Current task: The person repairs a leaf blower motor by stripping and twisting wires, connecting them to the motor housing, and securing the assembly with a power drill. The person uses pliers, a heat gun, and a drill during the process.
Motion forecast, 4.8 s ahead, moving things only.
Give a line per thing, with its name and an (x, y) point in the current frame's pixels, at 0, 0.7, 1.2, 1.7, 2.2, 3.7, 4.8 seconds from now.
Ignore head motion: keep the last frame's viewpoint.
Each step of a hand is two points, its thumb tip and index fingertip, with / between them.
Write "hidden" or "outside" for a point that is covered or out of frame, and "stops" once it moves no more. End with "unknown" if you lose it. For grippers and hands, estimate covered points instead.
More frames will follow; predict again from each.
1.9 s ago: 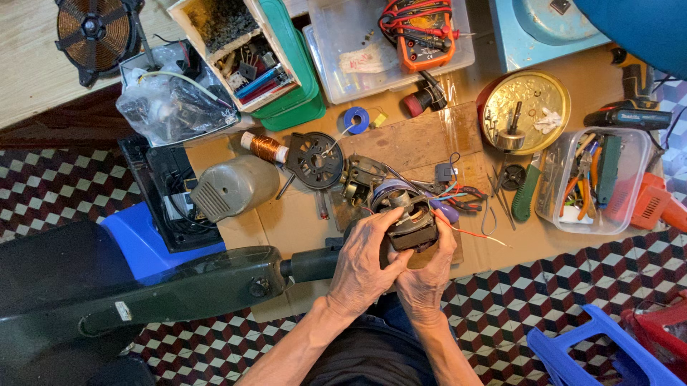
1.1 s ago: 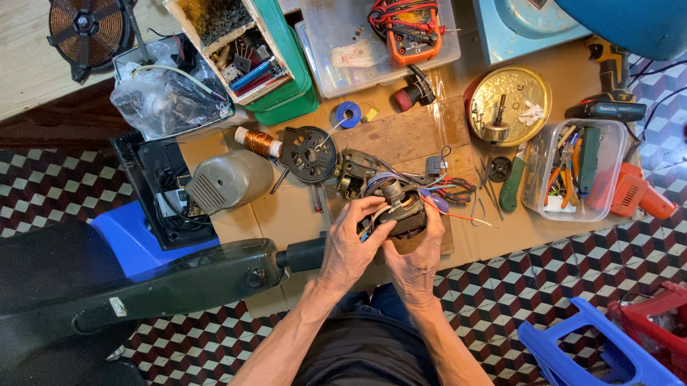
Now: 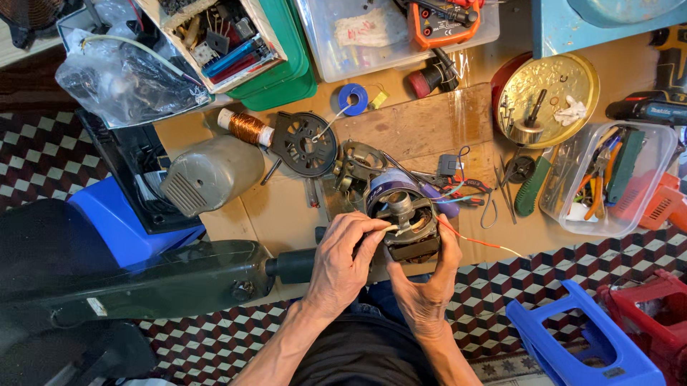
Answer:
electric motor with wires: (410, 228) (408, 227) (415, 227) (414, 220) (412, 214) (413, 213) (417, 211)
left hand: (380, 234)/(382, 223) (378, 232)/(381, 219) (338, 228)/(341, 210) (368, 270)/(356, 255) (357, 255)/(352, 244) (343, 229)/(353, 223) (356, 240)/(360, 225)

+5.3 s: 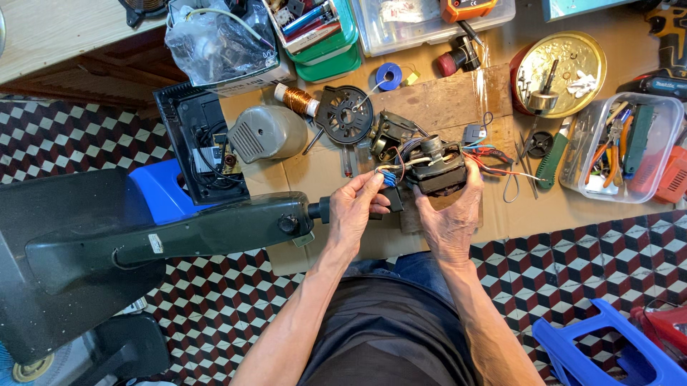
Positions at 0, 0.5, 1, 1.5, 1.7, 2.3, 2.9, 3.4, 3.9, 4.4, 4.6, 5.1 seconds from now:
electric motor with wires: (436, 168) (437, 169) (436, 167) (437, 167) (433, 168) (450, 165) stops
orange-handled pliers: (606, 155) (606, 155) (606, 155) (606, 155) (606, 155) (606, 155) (606, 155) (606, 155) (606, 155) (606, 155) (606, 155) (631, 132)
left hand: (378, 177)/(384, 172) (372, 176)/(384, 172) (378, 177)/(388, 174) (379, 182)/(386, 179) (379, 185)/(383, 180) (382, 180)/(383, 177) (397, 183)/(387, 171) (392, 178)/(385, 170) (384, 184)/(383, 179) (396, 175)/(396, 158) (405, 176)/(397, 157) (404, 175)/(401, 157)
right hand: (417, 188)/(469, 159) (419, 189)/(471, 158) (418, 187)/(471, 157) (416, 189)/(470, 157) (414, 190)/(467, 156) (567, 228)/(593, 216) (526, 177)/(528, 185) (506, 168)/(502, 154) (642, 146)/(648, 149) (616, 130)/(628, 129) (629, 125)/(632, 128) (623, 136)/(637, 132)

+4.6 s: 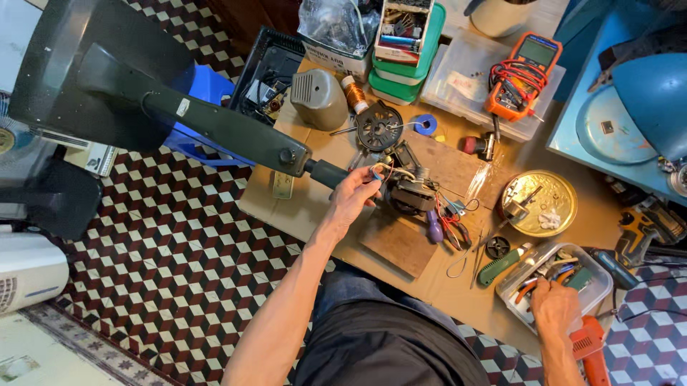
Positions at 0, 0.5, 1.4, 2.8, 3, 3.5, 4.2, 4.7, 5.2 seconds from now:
orange-handled pliers: (537, 283) (539, 280) (482, 233) (400, 172) (397, 172) (393, 172) (397, 174) (402, 176) (444, 163)
right hand: (541, 277)/(544, 285) (534, 283)/(545, 288) (469, 247)/(457, 244) (409, 180)/(433, 185) (406, 183)/(431, 186) (399, 184)/(418, 198) (398, 184)/(413, 195) (395, 189)/(411, 193) (437, 180)/(454, 196)

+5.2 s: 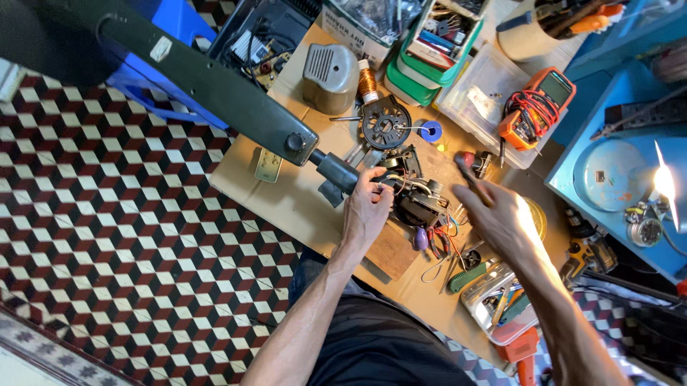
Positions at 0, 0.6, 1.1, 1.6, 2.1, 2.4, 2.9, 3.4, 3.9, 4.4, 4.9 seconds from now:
electric motor with wires: (422, 204) (422, 204) (422, 204) (416, 201) (419, 200) (422, 201) (426, 207) (416, 210) (407, 225) (418, 213) (422, 223)
dark green fan stand with base: (198, 77) (198, 77) (198, 77) (193, 72) (192, 76) (193, 72) (195, 84) (195, 84) (166, 89) (182, 93) (182, 93)
orange-handled pliers: (474, 182) (452, 267) (434, 277) stops
left hand: (389, 190)/(382, 173) (407, 179)/(410, 161) (386, 165)/(378, 160) (380, 187)/(391, 166) (360, 202)/(387, 168) (364, 205)/(389, 158) (346, 208)/(373, 156) (182, 114)/(195, 129) (172, 104)/(207, 92) (265, 156)/(287, 172) (371, 235)/(397, 181)
right hand: (459, 196)/(468, 212) (448, 276)/(464, 276) (421, 224)/(445, 225) (398, 202)/(439, 212) (405, 202)/(438, 209) (410, 203)/(438, 207) (417, 208)/(442, 211) (410, 217)/(432, 221) (416, 207)/(437, 205) (414, 216)/(442, 221) (430, 218)/(437, 240)

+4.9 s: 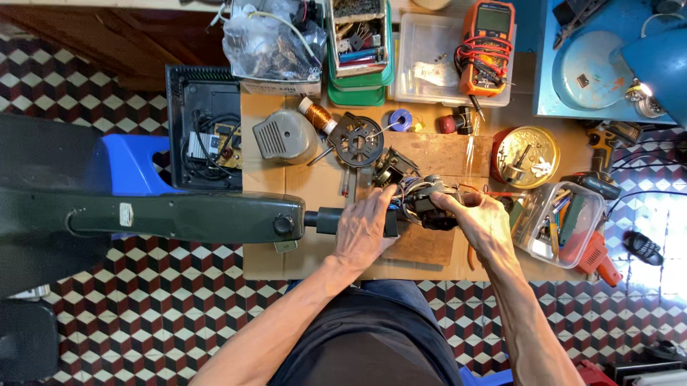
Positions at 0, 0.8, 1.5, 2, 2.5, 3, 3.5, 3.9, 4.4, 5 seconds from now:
electric motor with wires: (435, 204) (433, 196) (429, 196) (431, 198) (443, 192) (420, 190) (424, 197) (428, 203) (435, 214) (437, 214)
dark green fan stand with base: (172, 216) (167, 215) (169, 219) (170, 211) (153, 224) (142, 229) (135, 232) (164, 230) (140, 226) (169, 207)
left hand: (397, 238)/(391, 184) (398, 233)/(383, 183) (399, 231)/(382, 183) (400, 233)/(385, 184) (346, 230)/(328, 209) (96, 236)/(117, 194) (80, 237)/(120, 210) (116, 215)/(148, 207) (95, 204)/(123, 204) (128, 183)/(134, 190)
right hand: (439, 198)/(455, 207) (438, 190)/(447, 209) (435, 190)/(449, 200) (437, 194)/(447, 205) (445, 178)/(457, 192) (409, 158)/(423, 177) (382, 145)/(401, 169) (334, 135)/(368, 163) (437, 177)/(467, 224) (449, 185)/(467, 219)

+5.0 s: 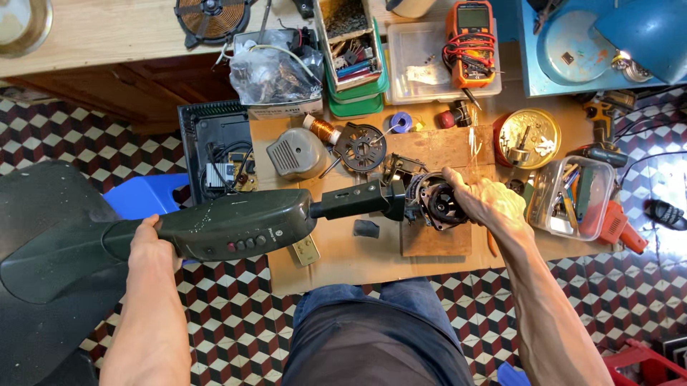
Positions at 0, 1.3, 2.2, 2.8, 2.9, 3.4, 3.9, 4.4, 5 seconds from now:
dark green fan stand with base: (193, 233) (204, 231) (207, 227) (207, 227) (207, 227) (207, 227) (212, 229) (261, 215) (261, 215)
left hand: (154, 215)/(159, 221) (180, 212)/(181, 221) (431, 182)/(427, 167) (412, 178)/(411, 172) (406, 176)/(406, 167) (393, 226)/(400, 173) (391, 229)/(394, 177) (399, 216)/(402, 171) (382, 228)/(383, 183)
right hand: (451, 173)/(473, 204) (461, 195)/(465, 218) (463, 204)/(465, 218) (462, 197)/(466, 218) (462, 196)/(465, 216) (451, 181)/(461, 209) (486, 261)/(482, 266) (598, 214)/(596, 214) (574, 132)/(591, 124)

